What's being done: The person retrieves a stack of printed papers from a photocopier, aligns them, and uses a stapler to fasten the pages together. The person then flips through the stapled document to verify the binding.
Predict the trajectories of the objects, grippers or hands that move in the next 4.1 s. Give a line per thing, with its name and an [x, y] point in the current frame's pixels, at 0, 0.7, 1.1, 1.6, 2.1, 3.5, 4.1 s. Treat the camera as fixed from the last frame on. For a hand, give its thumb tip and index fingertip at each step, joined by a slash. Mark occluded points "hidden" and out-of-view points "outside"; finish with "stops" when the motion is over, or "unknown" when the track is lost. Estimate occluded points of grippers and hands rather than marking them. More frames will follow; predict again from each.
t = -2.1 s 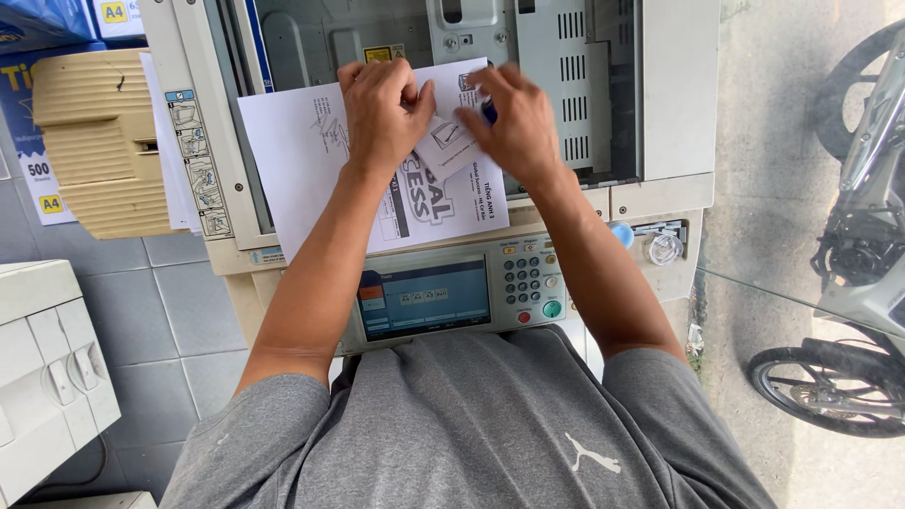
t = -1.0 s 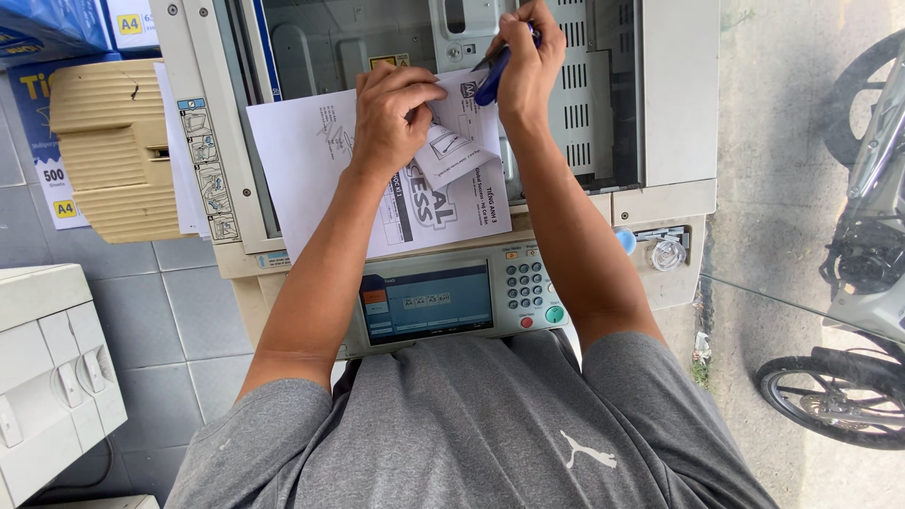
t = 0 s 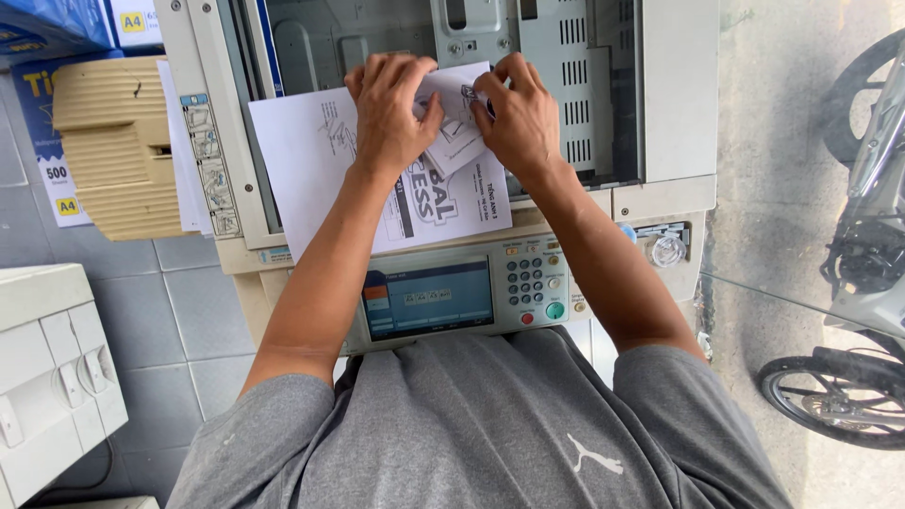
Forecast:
blue stapler: [489, 107] [513, 73] [481, 72] [473, 144] [490, 111] [460, 177] [490, 112]
left hand: [434, 100]/[429, 84] [427, 97]/[431, 95] [425, 99]/[434, 86] [427, 90]/[406, 108] [430, 105]/[427, 86] [419, 90]/[408, 111] [425, 105]/[422, 91]
right hand: [477, 109]/[480, 85] [531, 38]/[528, 39] [497, 8]/[493, 32] [442, 151]/[449, 127] [469, 116]/[482, 81] [438, 166]/[447, 149] [468, 122]/[478, 90]

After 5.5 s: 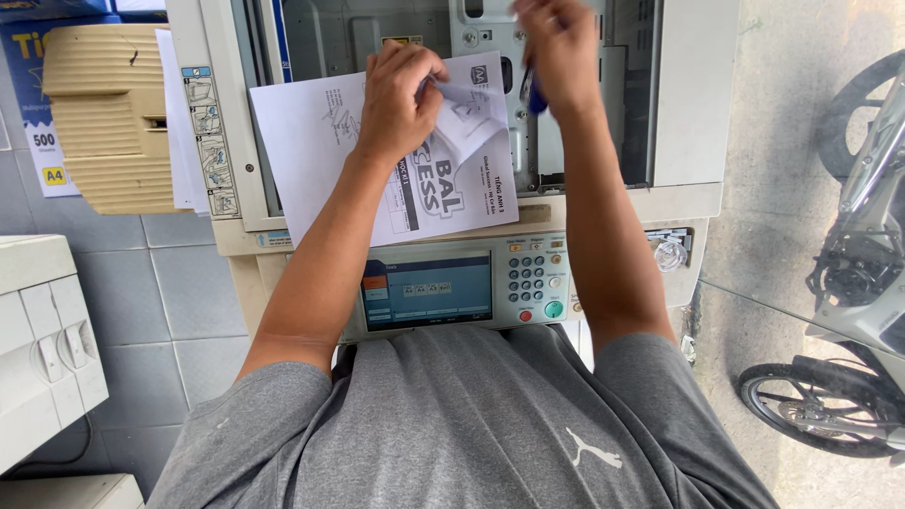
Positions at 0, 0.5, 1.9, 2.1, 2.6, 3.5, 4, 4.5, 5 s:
blue stapler: [537, 85] hidden [531, 81] [517, 76] [639, 52] [505, 33] [472, 155] [500, 103] [528, 65]
left hand: [426, 81]/[438, 78] [436, 84]/[433, 74] [440, 80]/[433, 75] [440, 80]/[436, 67] [439, 79]/[433, 76] [432, 82]/[450, 74] [431, 69]/[412, 90] [435, 89]/[433, 80] [432, 83]/[443, 81]
right hand: [524, 18]/[516, 25] [481, 108]/[488, 77] [501, 80]/[503, 66] [488, 79]/[504, 73] [598, 30]/[618, 37] outside/[499, 25] [456, 135]/[459, 122] [485, 108]/[493, 78] [541, 9]/[532, 39]

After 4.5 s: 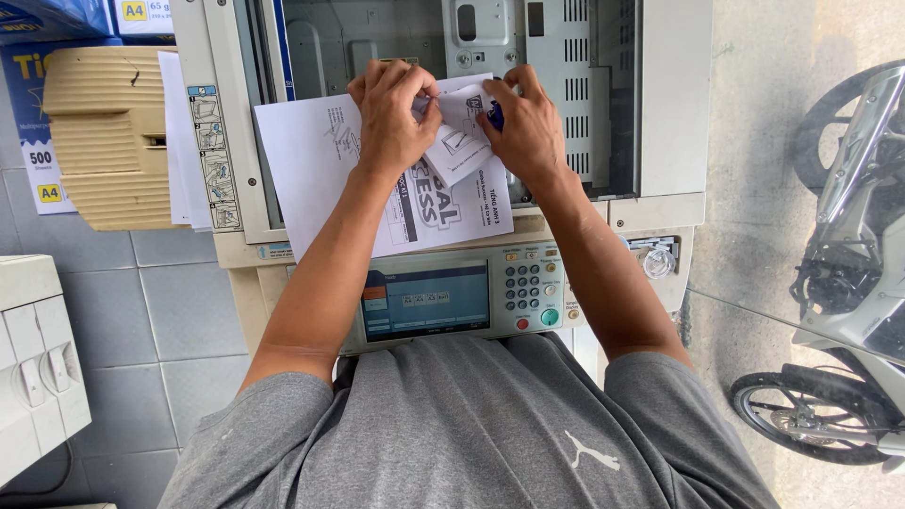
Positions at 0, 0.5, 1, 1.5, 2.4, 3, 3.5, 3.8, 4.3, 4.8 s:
blue stapler: [495, 113] [522, 76] [506, 58] [499, 111] [526, 85] [517, 60] [493, 110] [499, 105] [544, 94] [500, 65]
right hand: [481, 118]/[488, 90] [534, 24]/[525, 52] [509, 7]/[504, 28] [479, 110]/[489, 83] [542, 35]/[535, 58] [520, 9]/[512, 19] [469, 118]/[480, 96] [479, 118]/[490, 90] [548, 62]/[550, 60] [503, 17]/[510, 37]

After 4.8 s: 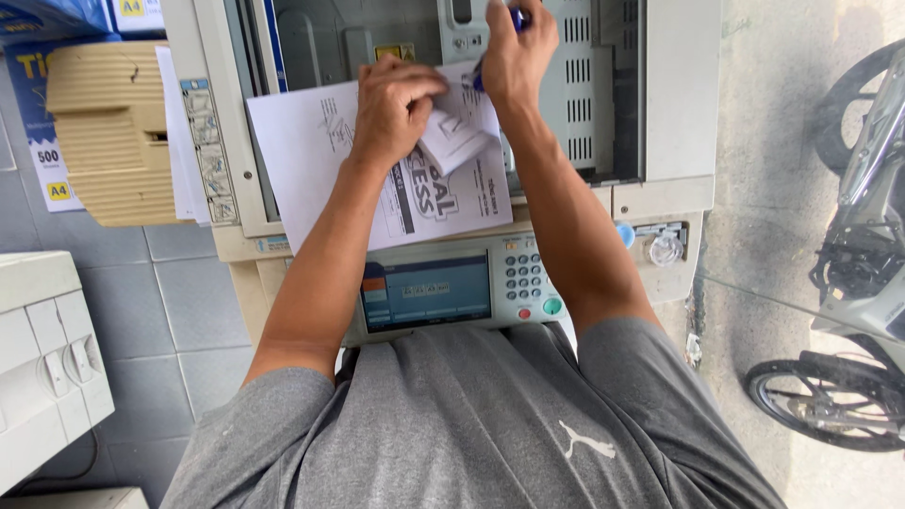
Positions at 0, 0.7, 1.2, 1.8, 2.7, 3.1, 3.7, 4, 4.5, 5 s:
blue stapler: [495, 54] [492, 98] [490, 104] [506, 65] [496, 105] [497, 108] [513, 73] [486, 67] [481, 146] [496, 106]
left hand: [423, 93]/[442, 87] [430, 86]/[414, 90] [431, 93]/[428, 85] [430, 97]/[445, 93] [431, 87]/[421, 84] [431, 92]/[428, 84] [424, 94]/[444, 91] [422, 94]/[440, 87] [436, 82]/[416, 91] [432, 92]/[427, 81]
right hand: [497, 4]/[505, 24] [468, 103]/[480, 78] [476, 103]/[483, 77] [521, 14]/[519, 29] [474, 107]/[479, 77] [480, 107]/[483, 75] [532, 19]/[531, 31] outside/[500, 18] [457, 143]/[458, 116] [481, 111]/[482, 76]

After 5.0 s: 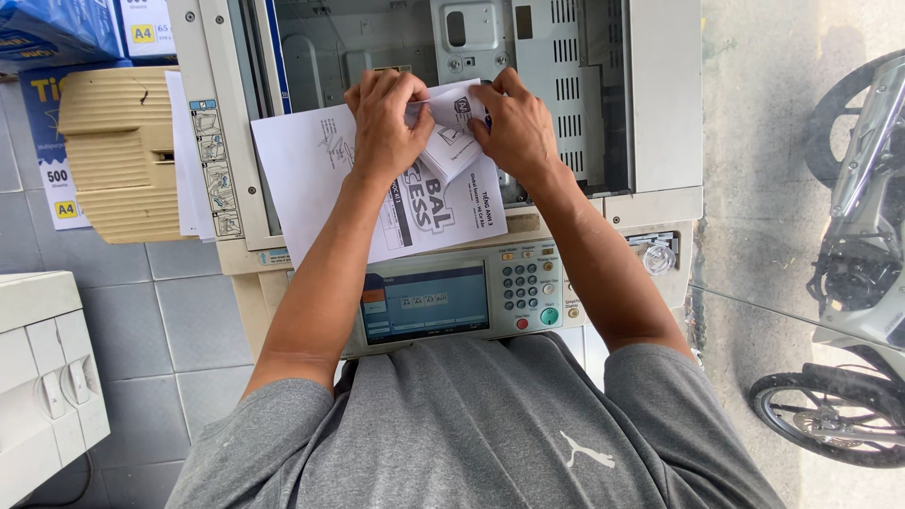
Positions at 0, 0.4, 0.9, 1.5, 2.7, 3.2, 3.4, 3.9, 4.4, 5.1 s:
blue stapler: [488, 120] [529, 104] [478, 86] [487, 140] [574, 124] [542, 132] [571, 133] [632, 136] stops
stack of stapled printed sheets: [379, 174] [377, 176] [377, 175] [379, 177] hidden outside stops
stack of printed worksheets: [185, 158] [185, 158] [185, 158] [185, 158] [185, 158] [185, 158] [185, 158] [185, 158] [174, 164] [348, 69]
left hand: [427, 108]/[422, 98] [421, 112]/[418, 108] [420, 111]/[437, 105] [423, 109]/[408, 117] unknown
right hand: [475, 126]/[474, 93] [532, 63]/[537, 56] [498, 22]/[500, 45] [457, 146]/[461, 125] [551, 110]/[574, 112] [521, 129]/[535, 115] [536, 105]/[548, 102] [511, 131]/[532, 101] [330, 240]/[303, 155] [507, 75]/[420, 60]

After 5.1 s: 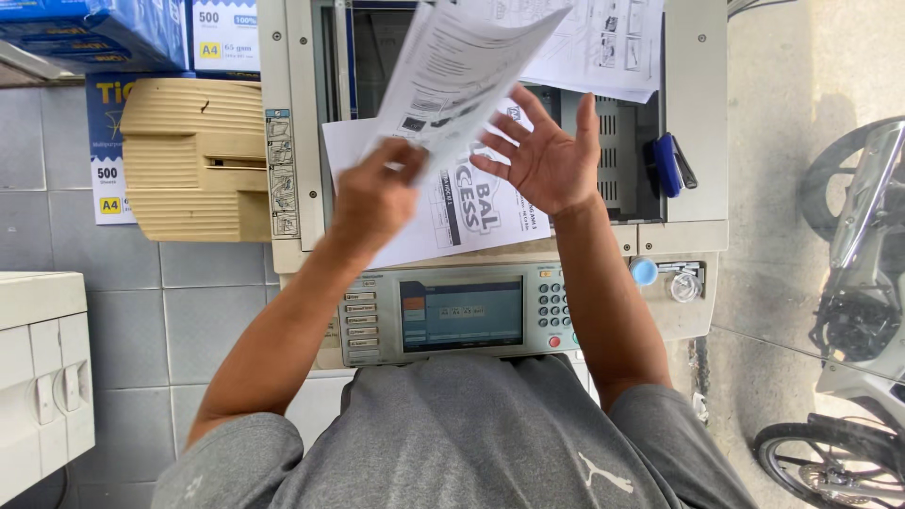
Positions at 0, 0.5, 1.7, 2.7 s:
stack of printed worksheets: [452, 78] [391, 43] [382, 62] [516, 210]
illustrated Tiếng Anh cover sheets: hidden hidden [622, 75] [625, 98]
left hand: [409, 160]/[422, 150] [310, 69]/[305, 65] [325, 98]/[318, 86] [433, 222]/[446, 217]
right hand: [590, 94]/[502, 79] [499, 34]/[519, 9] [552, 157]/[550, 131] [613, 185]/[587, 167]

